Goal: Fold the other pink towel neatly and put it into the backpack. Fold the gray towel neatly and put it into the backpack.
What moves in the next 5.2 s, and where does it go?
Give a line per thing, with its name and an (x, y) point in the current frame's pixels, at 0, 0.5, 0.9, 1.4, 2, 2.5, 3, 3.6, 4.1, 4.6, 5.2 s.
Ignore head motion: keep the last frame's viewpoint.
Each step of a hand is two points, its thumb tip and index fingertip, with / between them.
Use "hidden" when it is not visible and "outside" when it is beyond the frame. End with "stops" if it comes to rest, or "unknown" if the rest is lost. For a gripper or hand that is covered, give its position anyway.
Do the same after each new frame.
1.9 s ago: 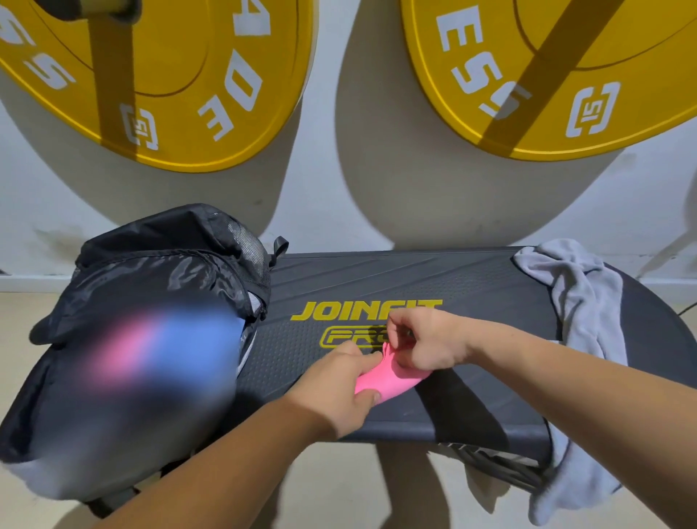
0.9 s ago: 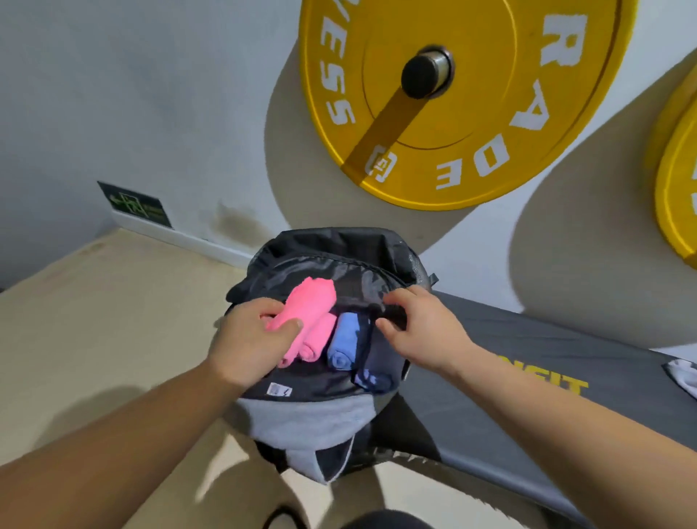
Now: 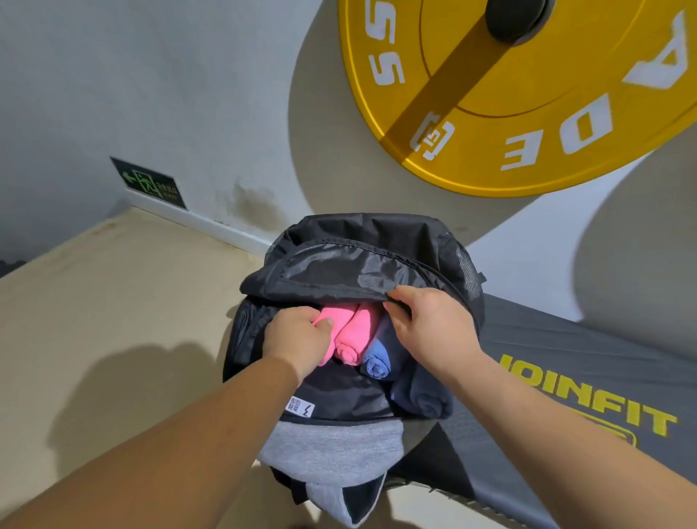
pink towel: (330, 325) (389, 331) (361, 350) stops
black and gray backpack: (354, 344) (463, 417) hidden hidden hidden hidden hidden hidden hidden hidden hidden
left hand: (326, 320)/(325, 327) (382, 343)/(391, 332) outside outside outside outside outside outside outside outside outside/(682, 427)
right hand: (389, 299)/(394, 301) (470, 321)/(478, 335) outside outside outside outside outside outside outside outside outside

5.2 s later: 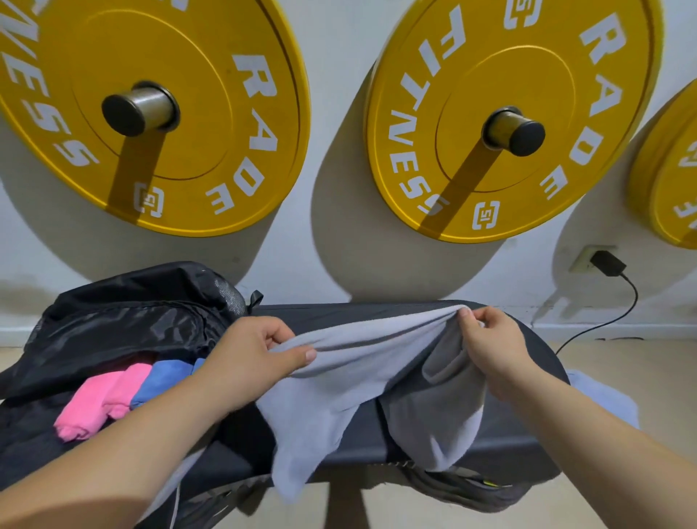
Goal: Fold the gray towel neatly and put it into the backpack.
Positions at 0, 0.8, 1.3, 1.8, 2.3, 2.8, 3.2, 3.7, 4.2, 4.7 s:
gray towel: (365, 376) (343, 392) (347, 402) (342, 410) (313, 366) (306, 386) (316, 374) (335, 368) (343, 350) (342, 368)
left hand: (314, 351)/(291, 358) (342, 322)/(365, 318) (336, 325)/(350, 318) (351, 344)/(353, 339) (294, 278)/(300, 283) (280, 272)/(290, 274) (267, 277)/(279, 285) (240, 291)/(254, 296) (248, 300)/(260, 295) (260, 301)/(275, 295)
right hand: (464, 307)/(464, 327) (352, 317)/(347, 326) (347, 324)/(349, 335) (360, 346)/(333, 344) (323, 351)/(338, 341) (328, 419)/(316, 399) (371, 417)/(391, 395) (441, 307)/(436, 304) (444, 317)/(438, 313) (443, 375)/(442, 370)

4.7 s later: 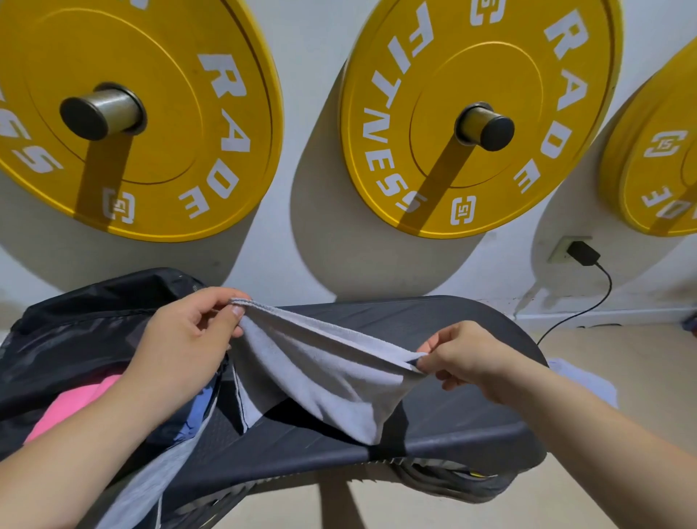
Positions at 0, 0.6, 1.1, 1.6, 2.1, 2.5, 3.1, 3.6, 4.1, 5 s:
gray towel: (321, 369) (314, 351) (315, 343) (329, 304) (327, 374) (328, 421) (328, 401) (331, 402) (341, 360) (335, 372)
left hand: (234, 306)/(249, 298) (207, 289)/(223, 280) (180, 270)/(198, 285) (217, 271)/(232, 275) (240, 419)/(247, 420) (232, 436)/(235, 443) (261, 372)/(263, 366) (265, 396)/(265, 398) (307, 285)/(306, 278) (308, 449)/(302, 436)
right hand: (423, 371)/(422, 366) (423, 326)/(418, 306) (441, 266)/(445, 299) (427, 256)/(421, 262) (418, 420)/(422, 412) (424, 423)/(430, 431) (387, 354)/(395, 358) (374, 366)/(379, 358) (382, 391)/(393, 401) (340, 414)/(360, 410)

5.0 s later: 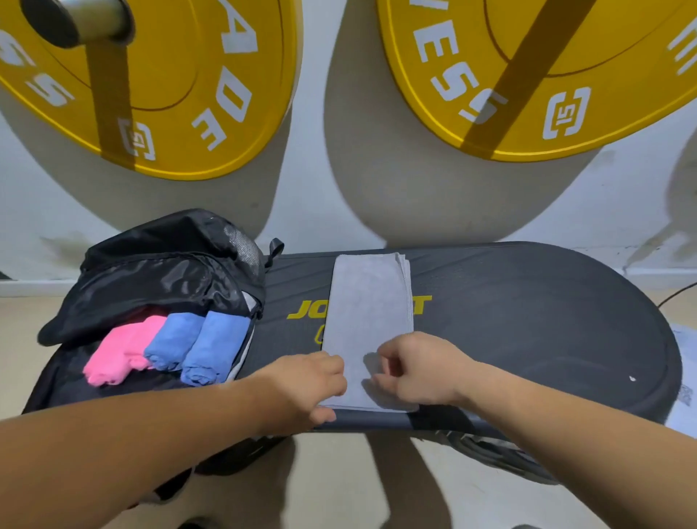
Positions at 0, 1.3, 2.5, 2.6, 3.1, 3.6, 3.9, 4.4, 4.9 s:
gray towel: (370, 329) (364, 322) (366, 311) (366, 310) (365, 317) (366, 328) (367, 325) (359, 334) (362, 331)
left hand: (336, 410)/(331, 395) (328, 367)/(323, 369) (311, 369)/(329, 363) (320, 380)/(329, 371) (322, 352)/(338, 347) (316, 370)/(327, 368) (320, 373)/(332, 362) (323, 348)/(335, 351) (324, 376)/(334, 355)
right hand: (373, 377)/(398, 375) (393, 365)/(398, 372) (399, 358)/(401, 348) (409, 375)/(400, 362) (388, 342)/(392, 340) (395, 359)/(388, 348) (405, 409)/(400, 384) (379, 341)/(384, 337) (387, 346)/(393, 338)

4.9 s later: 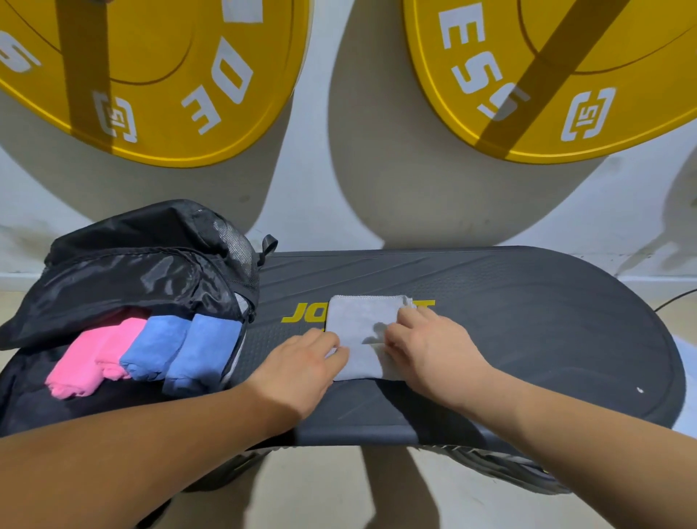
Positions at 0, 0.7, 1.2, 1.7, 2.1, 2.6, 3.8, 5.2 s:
gray towel: (366, 338) (364, 339) (359, 329) (355, 326) (359, 340) (360, 367) outside (30, 352)
blue towel: (155, 347) (155, 347) (155, 347) (155, 347) (155, 347) (155, 347) (155, 347) (173, 319)
blue towel: (204, 353) (204, 353) (204, 353) (204, 353) (204, 353) (204, 353) (204, 353) (229, 338)
black and gray backpack: (131, 327) (131, 327) (131, 327) (131, 327) (131, 327) (131, 327) (144, 353) (129, 347)
left hand: (324, 388)/(335, 364) (344, 376)/(346, 368) (333, 331)/(344, 324) (333, 321)/(340, 329) (345, 348)/(346, 344) (347, 366)/(354, 342) outside (222, 399)/(209, 359)
right hand: (392, 355)/(400, 347) (390, 332)/(385, 326) (380, 335)/(381, 305) (378, 316)/(377, 306) (388, 331)/(377, 321) (381, 386)/(368, 339) (108, 330)/(118, 297) (206, 266)/(214, 265)

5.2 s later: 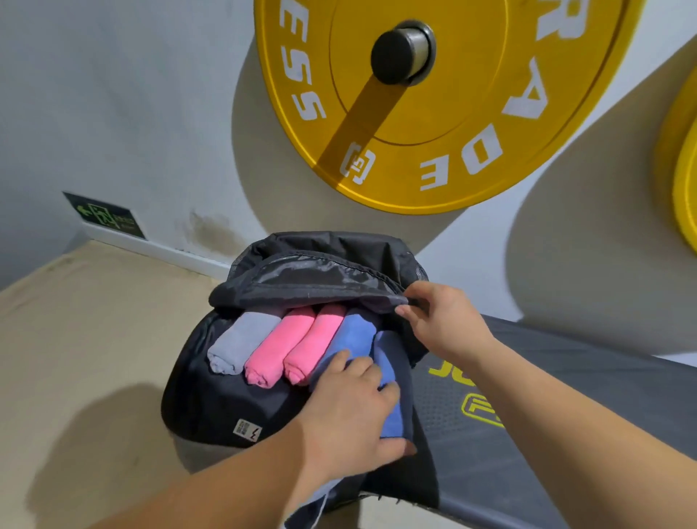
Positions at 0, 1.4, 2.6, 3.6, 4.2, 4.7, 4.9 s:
pink towel: (279, 348) (279, 348) (279, 348) (283, 309) (271, 323) (285, 305) (285, 305)
gray towel: (243, 340) (243, 340) (243, 340) (243, 340) (241, 312) (252, 306) (255, 304)
pink towel: (314, 344) (314, 344) (314, 344) (316, 304) (304, 305) stops
blue towel: (348, 342) (341, 336) hidden (342, 302) hidden hidden hidden
blue towel: (394, 376) (375, 332) (375, 332) (375, 332) hidden hidden hidden
left hand: (405, 442)/(382, 394) (344, 369)/(340, 345) (380, 327)/(368, 309) (314, 340)/(319, 321) (267, 342)/(247, 334) (272, 332)/(255, 306) (291, 332)/(266, 304)
right hand: (402, 307)/(408, 307) (389, 295)/(394, 293) (388, 282)/(394, 284) (358, 281)/(361, 279) (310, 285)/(315, 282) (312, 282)/(317, 278) (314, 281)/(318, 276)

